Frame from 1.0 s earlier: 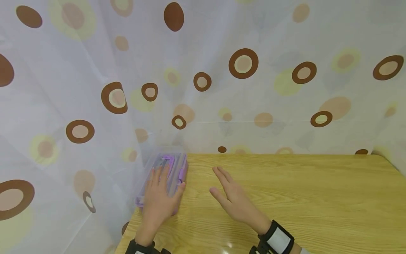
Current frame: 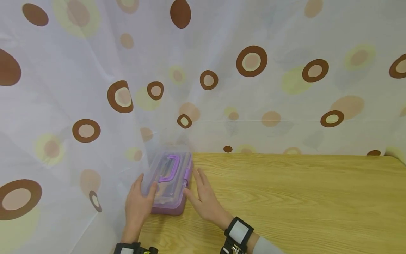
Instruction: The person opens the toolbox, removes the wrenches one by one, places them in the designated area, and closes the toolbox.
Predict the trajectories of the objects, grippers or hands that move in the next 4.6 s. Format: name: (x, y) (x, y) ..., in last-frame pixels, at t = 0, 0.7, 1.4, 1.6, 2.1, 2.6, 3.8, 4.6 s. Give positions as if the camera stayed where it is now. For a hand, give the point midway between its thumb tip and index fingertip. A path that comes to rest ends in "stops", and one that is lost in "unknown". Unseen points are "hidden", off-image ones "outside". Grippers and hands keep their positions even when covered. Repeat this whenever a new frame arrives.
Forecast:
purple toolbox with clear lid: (169, 183) (169, 183) (168, 184) (169, 183) (169, 183) (170, 183) (179, 184) (185, 185)
right hand: (194, 175) (186, 173) (180, 173) stops

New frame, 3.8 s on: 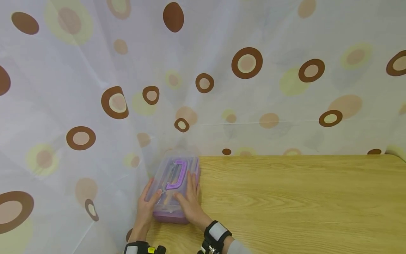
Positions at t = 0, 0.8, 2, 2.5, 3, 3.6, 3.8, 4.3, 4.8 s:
purple toolbox with clear lid: (177, 189) (183, 189) (195, 191) (202, 192) (209, 191) (217, 193) (220, 193) (228, 195) (236, 196)
left hand: (163, 181) (170, 181) (182, 182) (189, 181) (196, 182) (203, 183) (206, 183) (214, 184) (222, 185)

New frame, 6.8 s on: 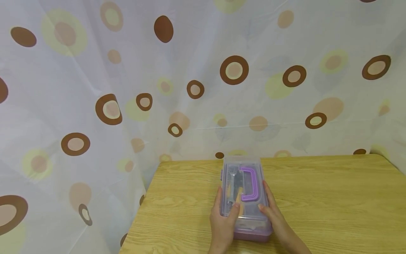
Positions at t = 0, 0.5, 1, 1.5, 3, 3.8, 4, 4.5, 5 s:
left hand: (232, 191) (233, 191) (238, 188) (264, 196) (268, 204) stops
right hand: (263, 188) (263, 187) (266, 185) (269, 177) (268, 188) (271, 186) stops

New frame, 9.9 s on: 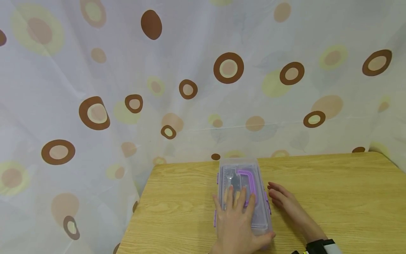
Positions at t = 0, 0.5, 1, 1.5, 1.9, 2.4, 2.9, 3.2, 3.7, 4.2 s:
left hand: (267, 209) (264, 207) (262, 206) (262, 206) (261, 205) (259, 203) (258, 202) (256, 201) (254, 199) (251, 198)
right hand: (272, 183) (267, 182) stops

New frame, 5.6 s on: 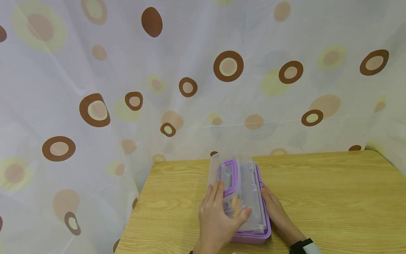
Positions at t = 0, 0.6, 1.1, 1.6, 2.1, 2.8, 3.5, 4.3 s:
left hand: (239, 190) (231, 189) (219, 187) (218, 186) (212, 187) (208, 187) (204, 187) (199, 189)

